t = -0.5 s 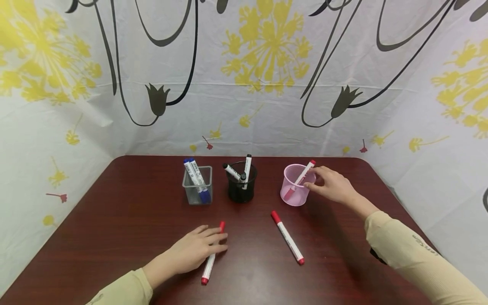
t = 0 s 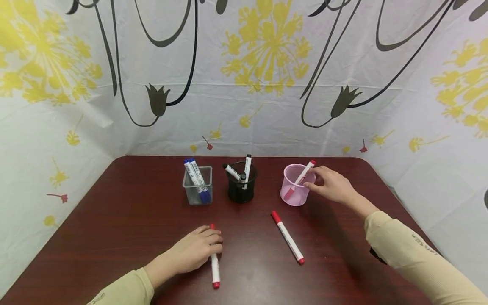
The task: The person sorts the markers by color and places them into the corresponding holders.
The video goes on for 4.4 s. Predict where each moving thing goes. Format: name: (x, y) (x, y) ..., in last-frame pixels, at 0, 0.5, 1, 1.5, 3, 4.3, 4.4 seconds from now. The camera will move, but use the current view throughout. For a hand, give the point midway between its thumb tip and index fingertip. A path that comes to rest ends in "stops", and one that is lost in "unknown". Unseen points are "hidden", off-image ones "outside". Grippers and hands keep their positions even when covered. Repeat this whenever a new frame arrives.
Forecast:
white marker with red cap: (214, 257) (220, 256) (230, 250) (244, 247) (284, 195) (295, 152) (296, 150)
left hand: (219, 251) (222, 253) (239, 251) (253, 249) (289, 201) (302, 156) (303, 154)

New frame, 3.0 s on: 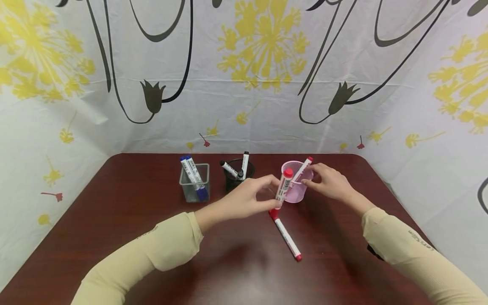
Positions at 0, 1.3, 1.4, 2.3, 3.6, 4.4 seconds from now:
white marker with red cap: (281, 193) (293, 149) (294, 147) (301, 144) (298, 177) (298, 177)
left hand: (287, 199) (299, 153) (301, 151) (307, 147) (314, 179) (296, 242)

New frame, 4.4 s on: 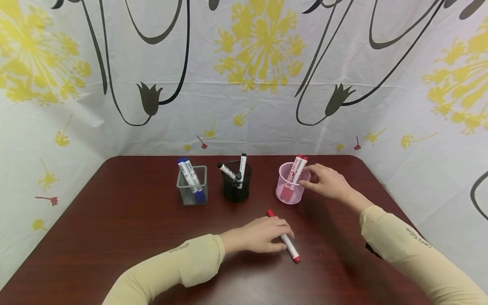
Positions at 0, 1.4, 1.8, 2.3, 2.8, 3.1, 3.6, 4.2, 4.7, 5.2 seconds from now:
white marker with red cap: (284, 236) (283, 242) (282, 251) (280, 253) (279, 250) (284, 246) (286, 231) (290, 204) (293, 186) (300, 173)
left hand: (294, 243) (285, 242) (283, 247) (284, 253) (287, 253) (291, 250) (293, 234) (297, 208) (300, 189) (308, 174)

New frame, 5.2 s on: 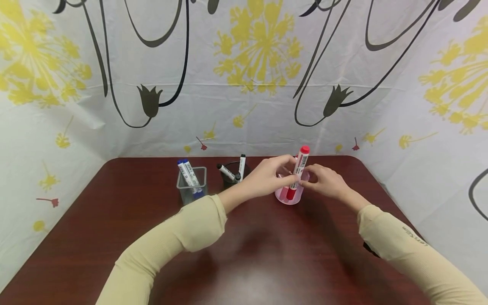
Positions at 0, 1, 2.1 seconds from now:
white marker with red cap: (298, 173) (294, 153) (293, 178)
left hand: (306, 174) (301, 151) (300, 149)

